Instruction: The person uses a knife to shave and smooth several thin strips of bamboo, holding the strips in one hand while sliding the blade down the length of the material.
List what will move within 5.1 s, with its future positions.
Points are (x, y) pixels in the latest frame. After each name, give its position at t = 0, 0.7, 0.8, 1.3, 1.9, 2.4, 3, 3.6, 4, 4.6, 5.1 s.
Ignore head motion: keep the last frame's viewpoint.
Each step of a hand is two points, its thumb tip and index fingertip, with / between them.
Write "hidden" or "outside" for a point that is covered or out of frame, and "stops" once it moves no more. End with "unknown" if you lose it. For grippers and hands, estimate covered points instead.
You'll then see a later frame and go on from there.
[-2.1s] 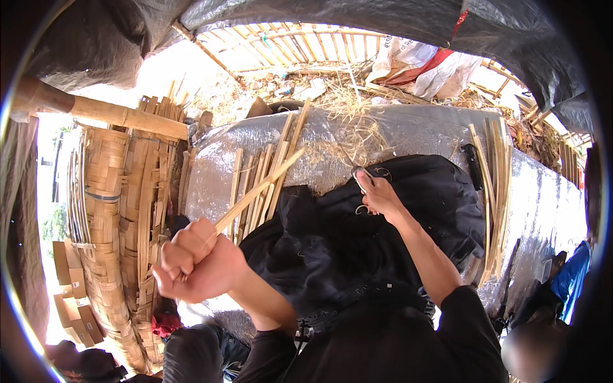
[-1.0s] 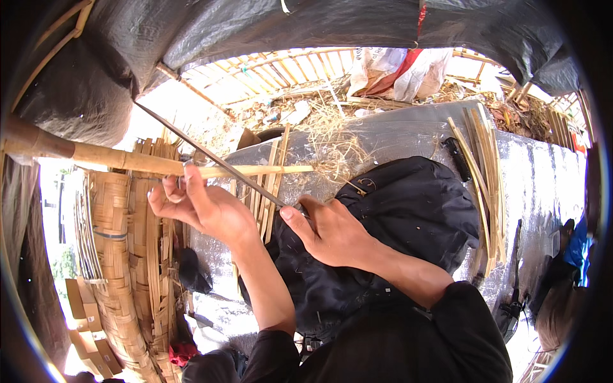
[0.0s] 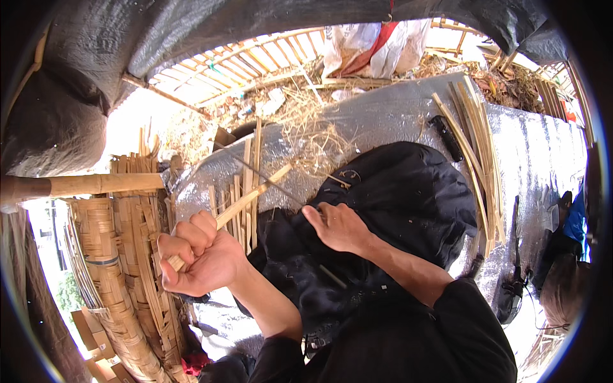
long-bladed knife: (271, 183) (285, 182) (262, 192) (310, 174) (232, 215) (251, 210) (306, 173) (283, 190) (269, 189) (303, 170) (271, 204)
thin bamboo strip: (236, 208) (236, 212) (232, 214) (223, 218) (213, 220) (226, 215) (224, 214) (221, 214) (234, 219) (236, 212) (232, 217)
left hand: (155, 268)/(186, 260) (152, 286)/(175, 285) (148, 282)/(169, 282) (146, 271)/(161, 274) (138, 282)/(151, 265) (145, 290)/(166, 274) (141, 282)/(158, 268) (139, 286)/(160, 271) (157, 299)/(184, 282) (148, 295)/(177, 281) (150, 297)/(176, 285)
right hand: (304, 214)/(319, 222) (306, 201)/(326, 212) (302, 207)/(323, 216) (332, 185)/(351, 197) (277, 241)/(298, 250) (292, 232)/(313, 237) (326, 193)/(343, 204) (310, 211)/(314, 209) (298, 219)/(318, 227) (315, 191)/(332, 205) (297, 214)/(318, 225)

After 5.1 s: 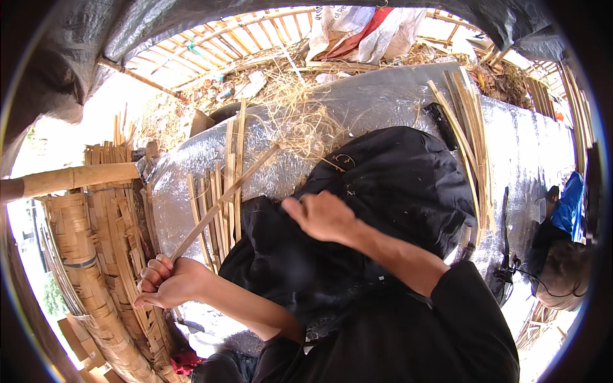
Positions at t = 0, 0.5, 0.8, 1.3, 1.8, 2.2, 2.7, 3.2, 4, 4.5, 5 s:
long-bladed knife: (259, 191) (237, 193) (261, 178) (297, 154) (233, 200) (232, 206) (268, 177) (287, 170) (275, 172) (267, 159) (303, 146)
thin bamboo strip: (216, 208) (216, 205) (217, 207) (192, 225) (218, 202) (220, 207) (229, 201) (244, 192) (234, 195) (243, 196) (240, 199)
left hand: (131, 308)/(158, 290) (128, 306)/(157, 289) (132, 308)/(159, 292) (125, 343)/(152, 333) (143, 300)/(166, 289) (155, 301)/(175, 288) (165, 303)/(188, 284) (178, 291)/(195, 274) (180, 304)/(202, 287) (197, 312)/(216, 289) (188, 312)/(208, 289)
right hand: (288, 203)/(309, 214) (285, 207)/(302, 216) (306, 195)/(322, 210) (322, 168)/(339, 198) (286, 222)/(304, 227) (287, 226)/(308, 226) (300, 202)/(314, 208) (303, 190)/(320, 202) (298, 189)/(318, 198) (300, 190)/(321, 200) (316, 158)/(336, 172)

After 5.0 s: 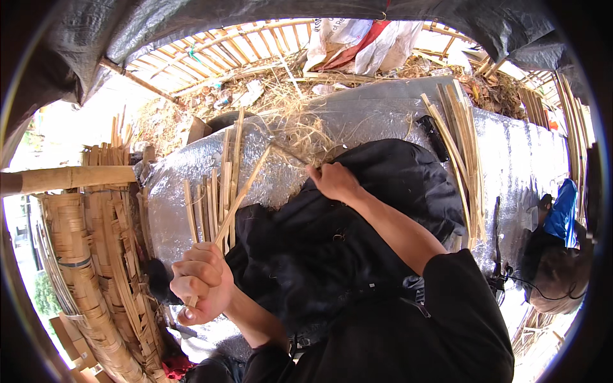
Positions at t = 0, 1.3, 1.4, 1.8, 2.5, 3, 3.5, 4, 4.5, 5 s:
long-bladed knife: (295, 157) (277, 183) (273, 188) (284, 173) (299, 212) (299, 212) (294, 169) (284, 178) (284, 190) (271, 205)
thin bamboo strip: (235, 207) (218, 221) (218, 222) (190, 239) (270, 117) (177, 251) (197, 229) (223, 230) (246, 229) (248, 226)
left hand: (184, 312)/(203, 292) (158, 324)/(174, 310) (158, 324)/(174, 311) (127, 367)/(141, 356) (159, 266)/(160, 237) (82, 311)/(122, 303) (116, 336)/(143, 321) (143, 312)/(178, 296) (180, 340)/(208, 315) (183, 339)/(215, 313)
right hand: (307, 169)/(326, 182) (299, 202)/(309, 203) (298, 205)/(311, 209) (307, 191)/(324, 197) (293, 71)/(278, 86) (262, 187)/(264, 176) (314, 193)/(325, 187) (298, 194)/(307, 209) (305, 218)/(320, 223) (296, 212)/(314, 223)

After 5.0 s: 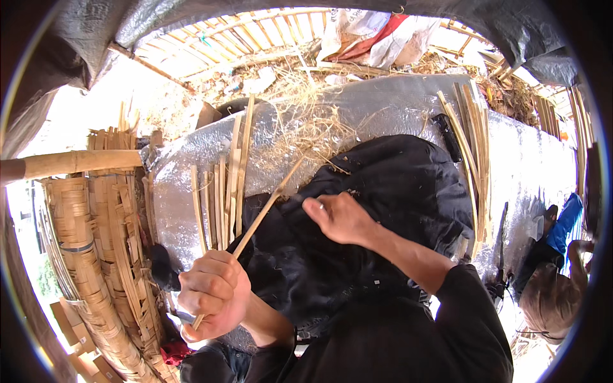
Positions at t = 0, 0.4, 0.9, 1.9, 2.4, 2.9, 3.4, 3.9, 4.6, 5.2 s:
long-bladed knife: (283, 196) (297, 175) (258, 195) (281, 195) (268, 170) (306, 146) (280, 158) (270, 165) (259, 170) (273, 161)
thin bamboo strip: (259, 218) (265, 218) (282, 228) (266, 223) (261, 217) (209, 215) (218, 213) (213, 211) (223, 217) (218, 215)
left hand: (186, 336)/(219, 308) (196, 340)/(227, 309) (232, 352)/(252, 315) (194, 330)/(219, 315) (180, 328)/(208, 309) (127, 314)/(147, 301) (139, 304)/(164, 291) (138, 303)/(160, 290) (156, 318)/(178, 299) (144, 308)/(166, 293)
right hand: (307, 204)/(324, 216) (312, 200)/(326, 212) (307, 211)/(328, 228) (297, 213)/(310, 221) (309, 193)/(321, 209) (322, 170)/(330, 193) (298, 191)/(311, 204) (299, 188)/(320, 204) (283, 198)/(306, 214) (296, 184)/(314, 198)

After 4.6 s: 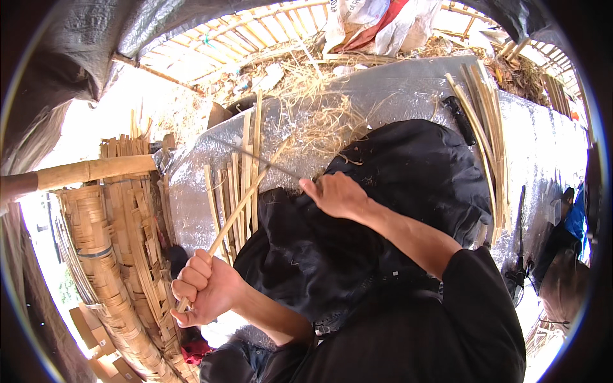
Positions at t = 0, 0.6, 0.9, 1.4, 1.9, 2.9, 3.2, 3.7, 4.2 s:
long-bladed knife: (270, 164) (286, 154) (306, 148) (320, 127) (243, 197) (330, 175) stops
thin bamboo strip: (236, 213) (230, 211) (210, 215) (216, 219) (222, 208) (258, 213) (318, 152) (335, 156) (341, 151)
left hand: (170, 315)/(193, 296) (159, 305)/(181, 290) (147, 334)/(163, 323) (154, 305)/(168, 286) (150, 311)/(181, 281) (159, 319)/(180, 316) (192, 230)/(186, 224) (328, 149)/(325, 149) (304, 142)/(305, 148)
right hand: (296, 190)/(321, 205) (310, 176)/(329, 189) (324, 161)/(343, 174) (338, 148)/(345, 179) (281, 217)/(296, 222) (313, 145)/(294, 156) (350, 112)/(334, 119) (350, 132)/(340, 132) (349, 124)/(349, 126)

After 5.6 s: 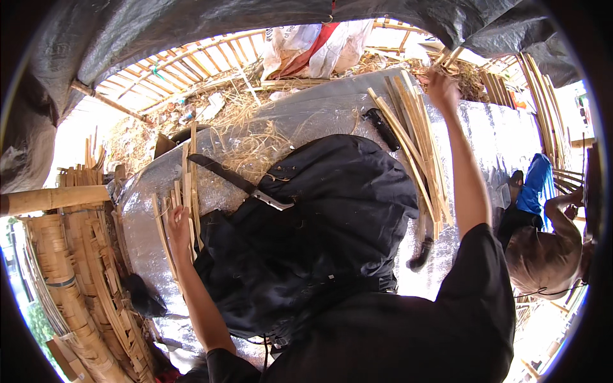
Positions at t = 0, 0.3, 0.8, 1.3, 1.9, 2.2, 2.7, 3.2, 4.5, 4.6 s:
long-bladed knife: (240, 182) (240, 182) (240, 182) (218, 191) (210, 195) (207, 193) (217, 187) (217, 188) (210, 173) (222, 176)
thin bamboo strip: (443, 72) (427, 148) (423, 136) stops
flat bamboo strip: (163, 235) (163, 235) (163, 235) (163, 235) (155, 245) (158, 244) (159, 244) (159, 244) (111, 189) (125, 190)
left hand: (186, 208)/(181, 206) (180, 218)/(176, 216) (207, 232)/(200, 228) (194, 230)/(192, 228) (184, 242)/(181, 243) (186, 248)/(180, 247) (181, 248)/(174, 245) (172, 247)/(172, 248) (120, 176)/(139, 166) (130, 174)/(148, 165)
right hand: (434, 74)/(437, 77) (421, 117)/(423, 117) (288, 189)/(290, 180) (279, 208)/(284, 194) (274, 202)/(285, 207) (272, 217)/(279, 220) (276, 217)/(282, 219) (278, 217)/(284, 219) (268, 196)/(276, 201) (274, 196)/(283, 200)

